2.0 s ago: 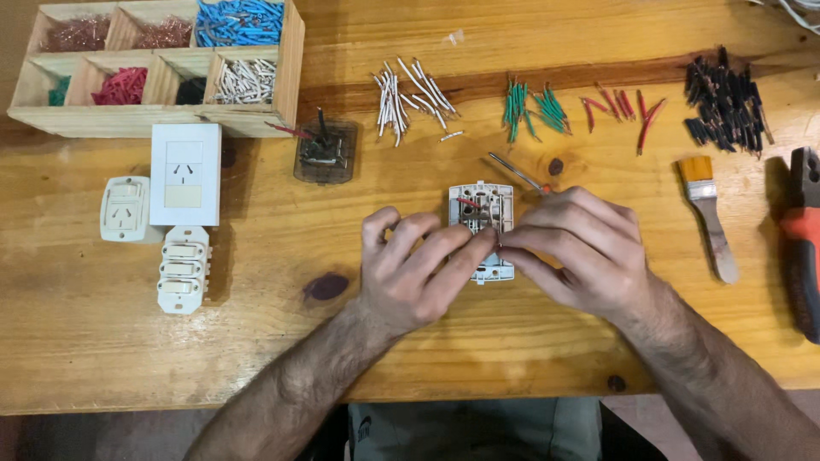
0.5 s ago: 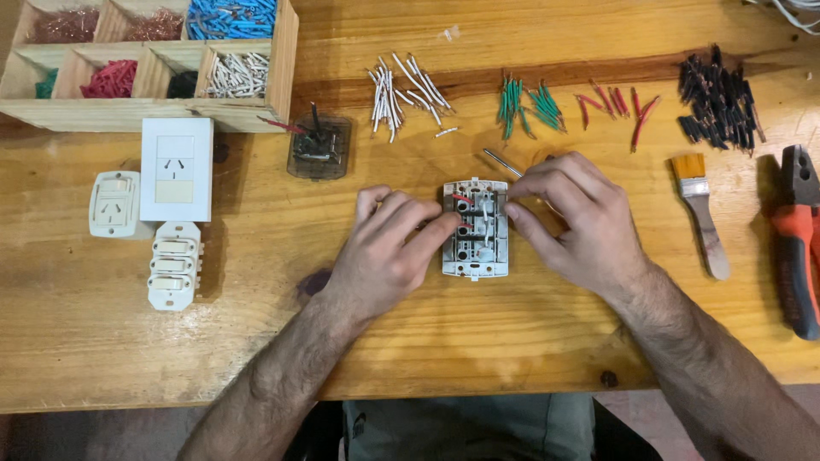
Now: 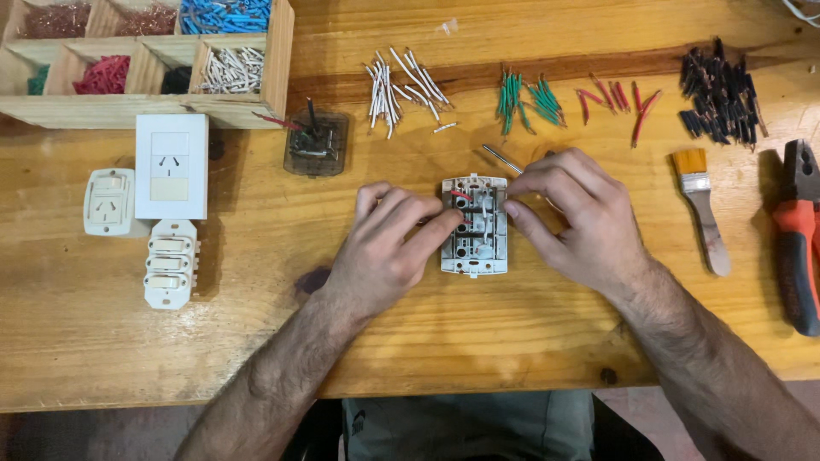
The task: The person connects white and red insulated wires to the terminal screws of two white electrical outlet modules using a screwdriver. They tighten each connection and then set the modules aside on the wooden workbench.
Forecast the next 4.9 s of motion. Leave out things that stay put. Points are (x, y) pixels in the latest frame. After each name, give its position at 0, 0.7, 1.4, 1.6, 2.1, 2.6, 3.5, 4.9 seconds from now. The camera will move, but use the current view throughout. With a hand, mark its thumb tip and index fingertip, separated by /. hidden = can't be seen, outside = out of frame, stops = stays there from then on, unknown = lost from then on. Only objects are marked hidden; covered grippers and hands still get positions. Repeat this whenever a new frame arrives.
orange-handled screwdriver: (528, 177) (528, 177) (542, 176) (542, 175) (570, 180) (557, 222) (544, 226) (542, 226)
left hand: (435, 214)/(456, 214) (448, 220)/(459, 218) (473, 220)/(477, 219) (473, 216)/(476, 218) (422, 216)/(417, 154) (474, 268)/(464, 187) stops
right hand: (506, 198)/(512, 190) (498, 213)/(504, 183) (538, 192)/(533, 163) (535, 194)/(536, 162) (574, 201)/(573, 163) (564, 239)/(558, 217) (547, 244)/(549, 221) (536, 248)/(548, 223)

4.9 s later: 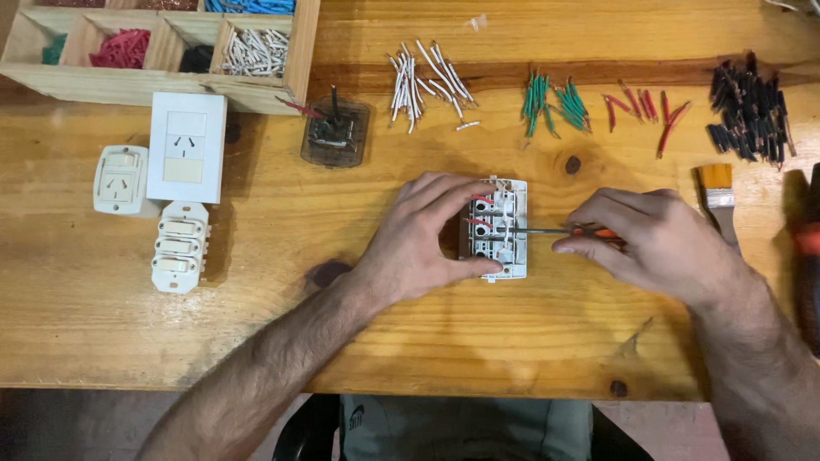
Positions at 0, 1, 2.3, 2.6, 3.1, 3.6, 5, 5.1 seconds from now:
white electrical outlet module: (496, 229) (497, 229) (495, 232) (495, 232) (497, 232) (497, 235) (482, 243) (483, 242)
orange-handled screwdriver: (575, 232) (578, 235) (578, 236) (578, 236) (582, 238) (580, 244) (584, 190) (585, 189)
left hand: (499, 271)/(491, 192) (499, 272)/(492, 189) (499, 272)/(493, 191) (500, 273)/(492, 189) (500, 273)/(495, 191) (499, 280)/(493, 189) (468, 222)/(464, 215) (467, 219)/(464, 214)
right hand: (560, 254)/(573, 229) (561, 251)/(578, 225) (560, 246)/(579, 233) (561, 253)/(576, 235) (562, 253)/(571, 230) (560, 244)/(578, 250) (566, 196)/(571, 174) (566, 196)/(575, 171)

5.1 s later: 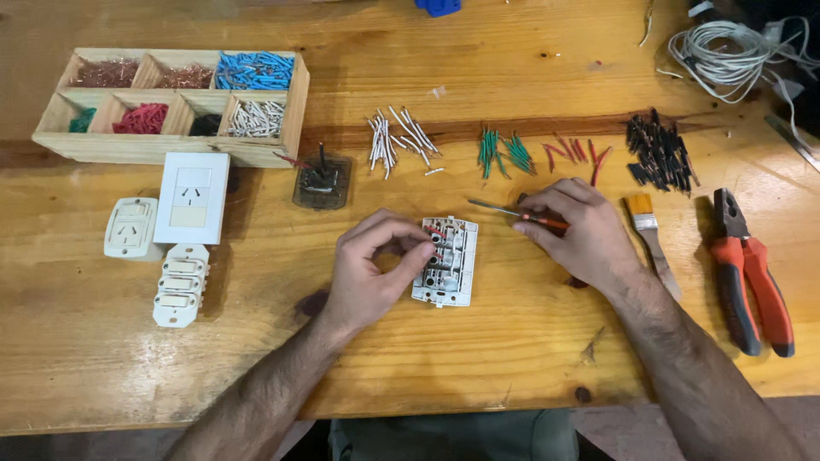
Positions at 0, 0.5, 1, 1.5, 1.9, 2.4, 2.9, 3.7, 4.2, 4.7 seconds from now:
short red insulated wire: (565, 147) (565, 147) (565, 147) (565, 147) (565, 147) (521, 203) (469, 267) (465, 278) (463, 272) (417, 280)
left hand: (432, 243)/(429, 239) (407, 232)/(409, 242) (408, 231)/(409, 244) (408, 232)/(409, 246) (403, 228)/(406, 242) (391, 221)/(395, 236) (456, 295)/(444, 257) (454, 280)/(451, 278) (447, 277)/(447, 276) (408, 280)/(406, 280)
right hand: (519, 226)/(523, 205) (618, 178)/(603, 162) (618, 167)/(619, 145) (590, 169)/(592, 154) (580, 169)/(584, 153) (574, 158)/(586, 154) (485, 256)/(491, 249) (481, 269)/(480, 265) (481, 261)/(483, 251) (466, 275)/(467, 220)

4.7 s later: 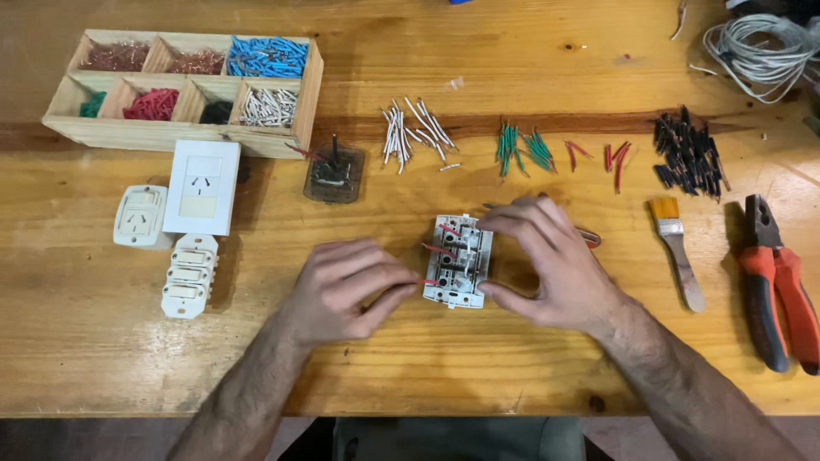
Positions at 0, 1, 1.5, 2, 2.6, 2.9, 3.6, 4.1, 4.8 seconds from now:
orange-handled screwdriver: (545, 224) (545, 224) (545, 224) (572, 264) (535, 282) (532, 283) (531, 291) (529, 286) (523, 291)
short red insulated wire: (427, 282) (439, 283) (442, 281) (449, 291) (455, 287) (457, 287) (456, 287) (452, 287) (447, 288)
left hand: (418, 285)/(416, 285) (433, 285)/(438, 284) (439, 281)/(436, 279) (449, 292)/(446, 288) (453, 289)/(453, 278) (455, 286)/(453, 275) (455, 287)/(453, 281) (453, 292)/(454, 277) (450, 296)/(447, 280)
right hand: (478, 280)/(481, 223) (473, 292)/(471, 227) (516, 275)/(524, 210) (606, 266)/(593, 257) (573, 296)/(562, 278) (547, 303)/(541, 280) (533, 308)/(537, 285) (519, 303)/(530, 287) (517, 308)/(528, 292)

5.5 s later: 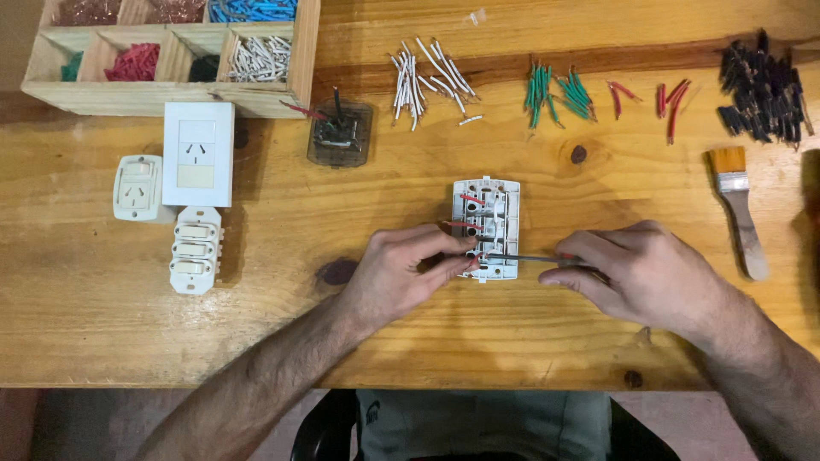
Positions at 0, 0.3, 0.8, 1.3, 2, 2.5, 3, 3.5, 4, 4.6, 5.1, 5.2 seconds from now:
orange-handled screwdriver: (560, 261) (562, 262) (564, 260) (560, 262) (612, 170) (613, 174) (583, 250) (576, 259) (578, 264) (573, 261) stops
short red insulated wire: (471, 259) (473, 256) (473, 258) (474, 255) (479, 260) (478, 263) (483, 257) (488, 257) stops
left hand: (474, 266)/(470, 250) (477, 267)/(472, 249) (477, 267)/(472, 249) (481, 266)/(477, 245) (488, 283)/(459, 240) (487, 265)/(474, 263) (489, 264)/(475, 255) (490, 262)/(481, 252) (495, 255)/(489, 253) (496, 260)/(488, 258) stops
right hand: (549, 281)/(563, 258) (550, 283)/(567, 256) (552, 277)/(568, 251) (552, 273)/(580, 274) (602, 180)/(611, 164) (600, 180)/(608, 165) (581, 269)/(585, 244) (565, 274)/(577, 256) (558, 276)/(576, 258) (555, 277)/(573, 263) (552, 277)/(570, 263) (548, 274)/(568, 262)

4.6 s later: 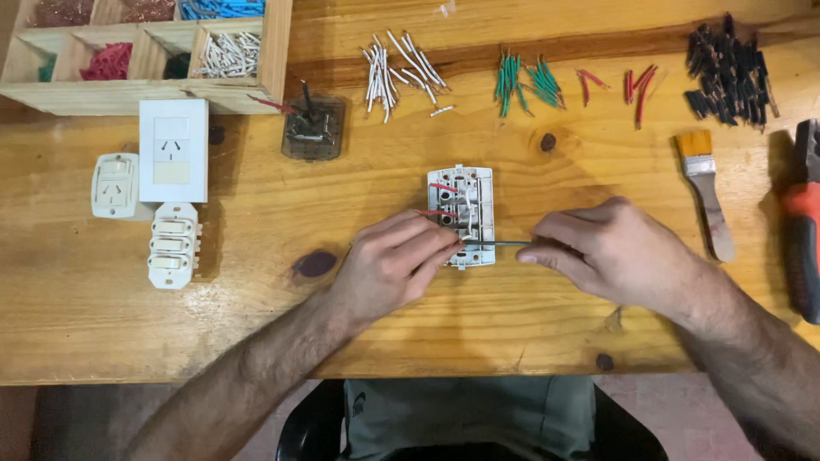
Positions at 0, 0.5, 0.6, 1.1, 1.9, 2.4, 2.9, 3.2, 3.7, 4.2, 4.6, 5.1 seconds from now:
orange-handled screwdriver: (538, 245) (536, 243) (533, 245) (532, 247) (533, 246) (539, 249) (534, 243) (538, 247) (534, 248) (528, 242) (580, 168) (556, 176)
short red insulated wire: (457, 243) (455, 243) (455, 245) (452, 246) (446, 243) (448, 245) (447, 242) (448, 245) (447, 245) (448, 245) (439, 240) (439, 240)
left hand: (461, 245)/(453, 243) (459, 248)/(452, 240) (459, 248)/(452, 240) (456, 249)/(452, 241) (455, 252)/(448, 227) (458, 251)/(452, 223) (456, 252)/(452, 223) (456, 251)/(451, 221) (457, 252)/(451, 224) (456, 252)/(450, 223) (446, 253)/(433, 216) (458, 263)/(448, 158)
right hand: (523, 262)/(540, 248) (519, 262)/(537, 248) (516, 259)/(535, 247) (518, 261)/(534, 250) (524, 265)/(538, 249) (526, 261)/(543, 245) (520, 262)/(538, 247) (517, 264)/(541, 243) (517, 267)/(536, 243) (521, 250)/(532, 245) (570, 186)/(580, 177) (539, 192)/(549, 167)

